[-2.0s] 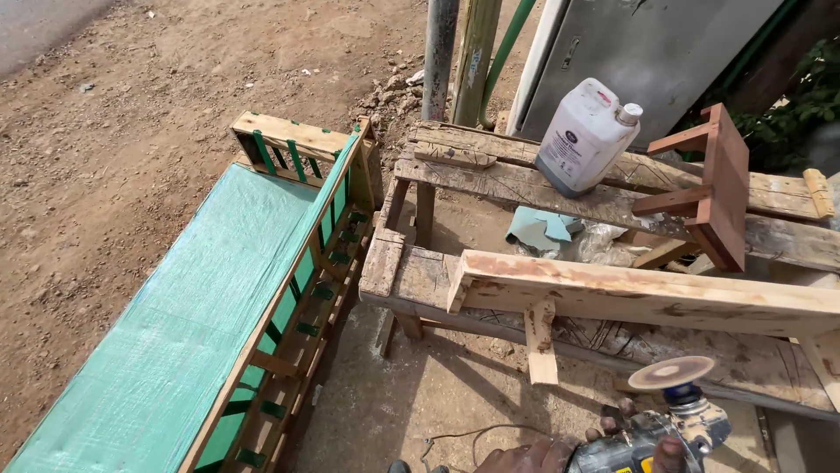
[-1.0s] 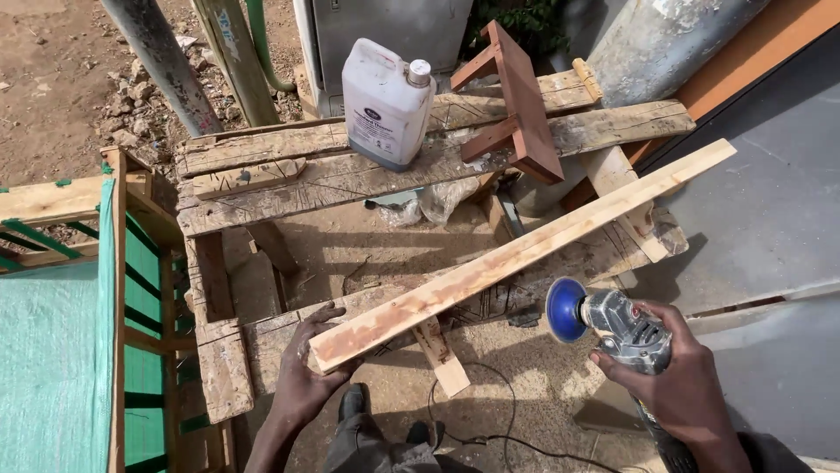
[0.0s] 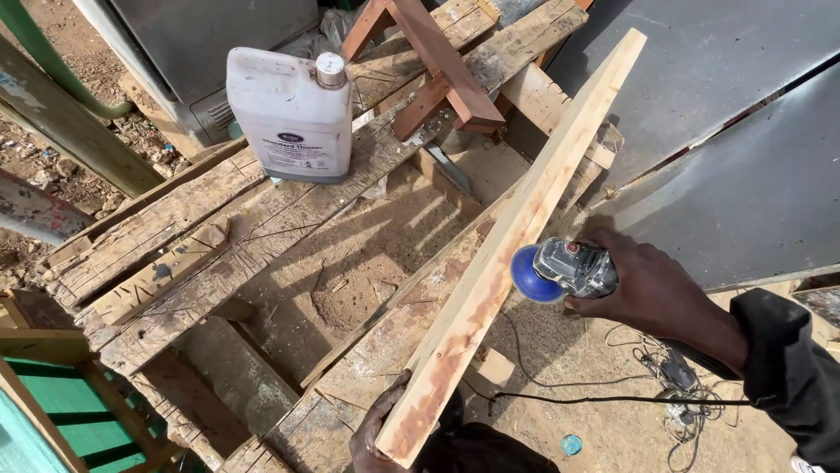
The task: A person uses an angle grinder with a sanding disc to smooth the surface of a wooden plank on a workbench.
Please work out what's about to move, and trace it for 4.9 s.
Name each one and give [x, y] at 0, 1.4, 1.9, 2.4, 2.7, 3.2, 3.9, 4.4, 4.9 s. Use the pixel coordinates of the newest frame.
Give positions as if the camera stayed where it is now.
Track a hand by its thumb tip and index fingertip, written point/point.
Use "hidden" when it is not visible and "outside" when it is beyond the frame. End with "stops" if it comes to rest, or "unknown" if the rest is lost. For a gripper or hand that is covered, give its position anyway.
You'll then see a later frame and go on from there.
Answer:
angle grinder with sanding disc: [588, 272] [585, 231] [555, 281] [617, 168] [606, 174] [581, 229] [573, 269] [554, 298] [554, 294]
left hand: [403, 416]/[402, 393] [385, 425]/[400, 401] [390, 406]/[397, 391] [385, 413]/[393, 393] [390, 429]/[392, 402] [389, 416]/[396, 401] [421, 413]/[397, 391] [430, 425]/[401, 390] [433, 421]/[401, 393]
right hand: [569, 313]/[577, 242] [570, 272]/[581, 204] [545, 319]/[544, 257] [598, 198]/[621, 146] [588, 208]/[608, 153] [567, 267]/[578, 203] [554, 312]/[574, 250] [538, 341]/[550, 271] [540, 336]/[557, 259]

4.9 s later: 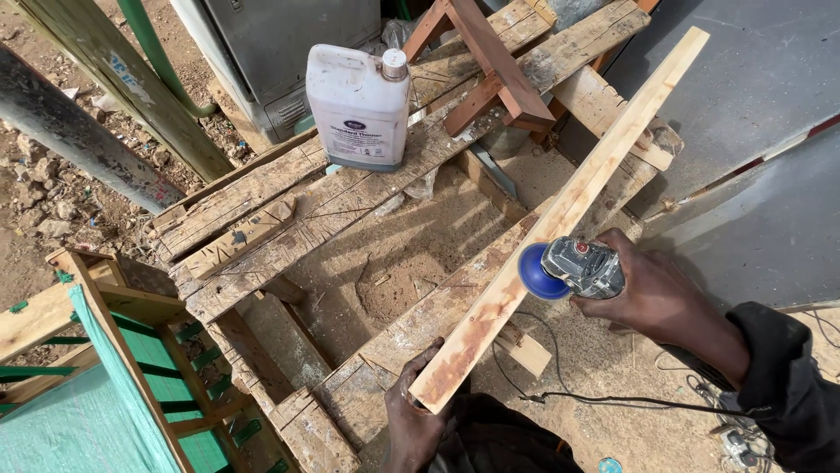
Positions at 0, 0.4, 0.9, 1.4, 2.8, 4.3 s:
angle grinder with sanding disc: [593, 272] [596, 278] [572, 302] [578, 318] [588, 285] [554, 329]
right hand: [576, 311]/[598, 241] [581, 315]/[597, 249] [559, 342]/[570, 279] [564, 358]/[569, 291] [574, 323]/[580, 256] [542, 369]/[551, 292]

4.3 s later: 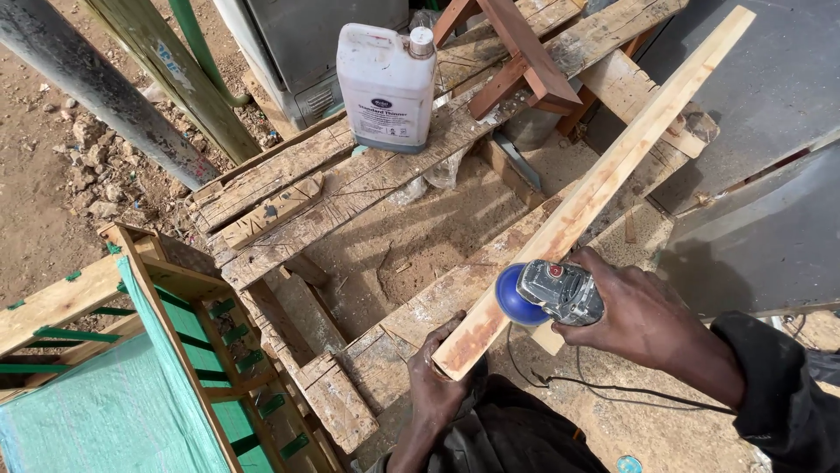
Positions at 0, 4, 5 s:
angle grinder with sanding disc: [570, 296] [704, 278] [651, 236]
left hand: [485, 355]/[461, 322] [538, 320]/[487, 323] [454, 354]/[447, 339]
right hand: [556, 334]/[568, 261] [685, 284]/[722, 270] [624, 249]/[669, 213]

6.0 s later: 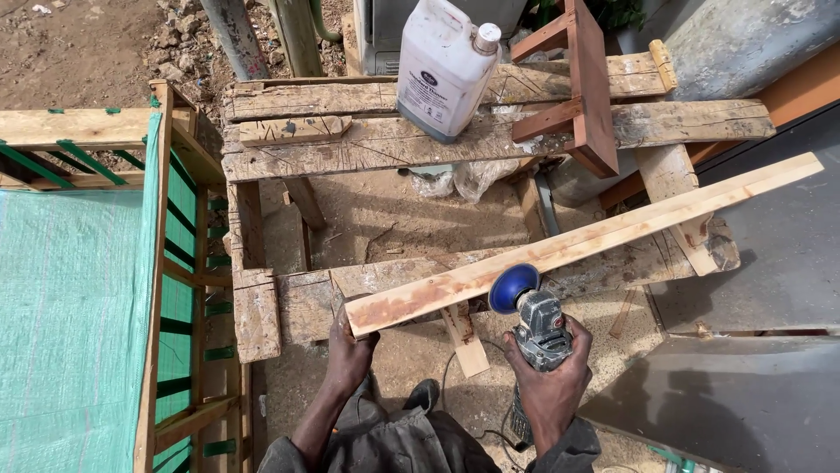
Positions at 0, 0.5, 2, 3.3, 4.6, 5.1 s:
angle grinder with sanding disc: [542, 339] [447, 381] [621, 368] [671, 421] [675, 414] [672, 411]
left hand: [377, 329]/[373, 302] [375, 333]/[374, 305] [444, 396]/[446, 393] outside/[616, 431] outside/[636, 424] outside/[627, 421]
right hand: [509, 339]/[565, 320] [415, 391]/[468, 351] [652, 337]/[645, 335] [697, 419]/[686, 383] [685, 412]/[689, 380] [684, 408]/[674, 371]

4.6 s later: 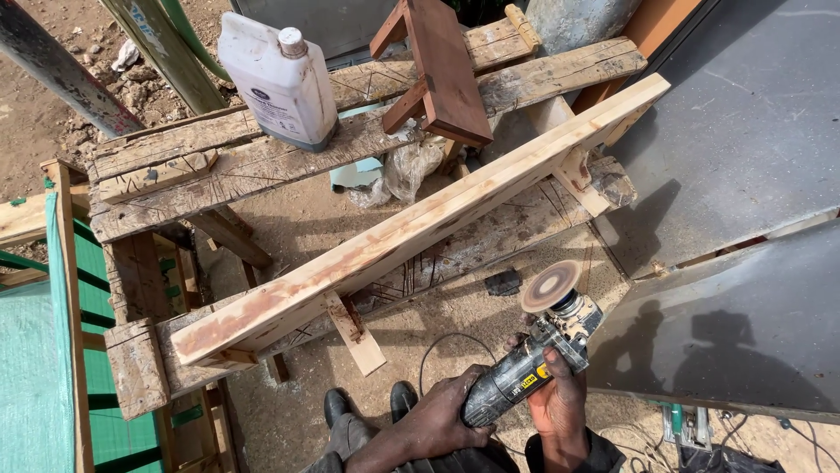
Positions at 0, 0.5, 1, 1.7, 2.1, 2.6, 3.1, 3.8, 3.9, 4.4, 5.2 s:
angle grinder with sanding disc: [535, 359] [531, 357] [532, 358] [536, 360] [538, 363] [548, 383] [526, 383] [521, 370] [520, 378] [529, 375] [519, 371]
left hand: [490, 432]/[497, 379] [489, 432]/[490, 378] [486, 431]/[491, 376] [485, 424]/[487, 364] [483, 424]/[487, 363] [475, 417]/[473, 362] [468, 417]/[464, 363] [495, 411]/[477, 353] [491, 384]/[470, 342] [523, 384]/[507, 371] [502, 414]/[500, 413]
right hand: [547, 354]/[555, 322] [541, 351]/[540, 317] [543, 355]/[535, 319] [551, 364]/[535, 334] [553, 368]/[532, 328] [580, 392]/[534, 335] [575, 376]/[533, 328] [563, 377]/[531, 334] [558, 381]/[531, 339] [558, 385]/[530, 349] [533, 398]/[499, 391]

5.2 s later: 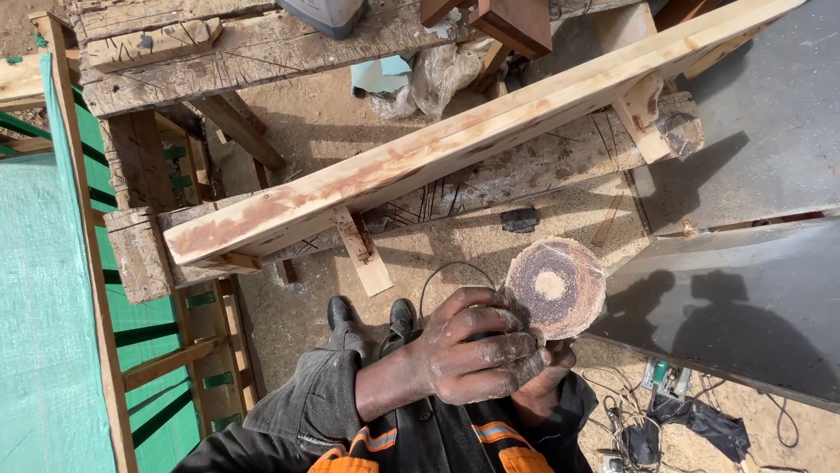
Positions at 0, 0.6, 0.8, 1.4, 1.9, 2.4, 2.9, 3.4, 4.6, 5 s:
angle grinder with sanding disc: [541, 322] [523, 295] [522, 294] [517, 295] [518, 295] [532, 312] [509, 340] [504, 333] [492, 288] [487, 286]
left hand: [521, 371]/[516, 366] [516, 288]/[495, 267] [505, 270]/[483, 261] [472, 268]/[472, 265] [464, 295]/[465, 292] [489, 310]/[470, 290] [524, 290]/[524, 275] [523, 310]/[524, 263] [458, 363]/[455, 313] [452, 364]/[459, 296]
right hand: [550, 351]/[515, 340] [527, 304]/[558, 258] [529, 304]/[563, 258] [525, 303]/[559, 254] [529, 302]/[557, 254] [570, 317]/[543, 280] [571, 325]/[542, 277] [573, 328]/[543, 283] [565, 298]/[495, 224] [524, 310]/[497, 229]

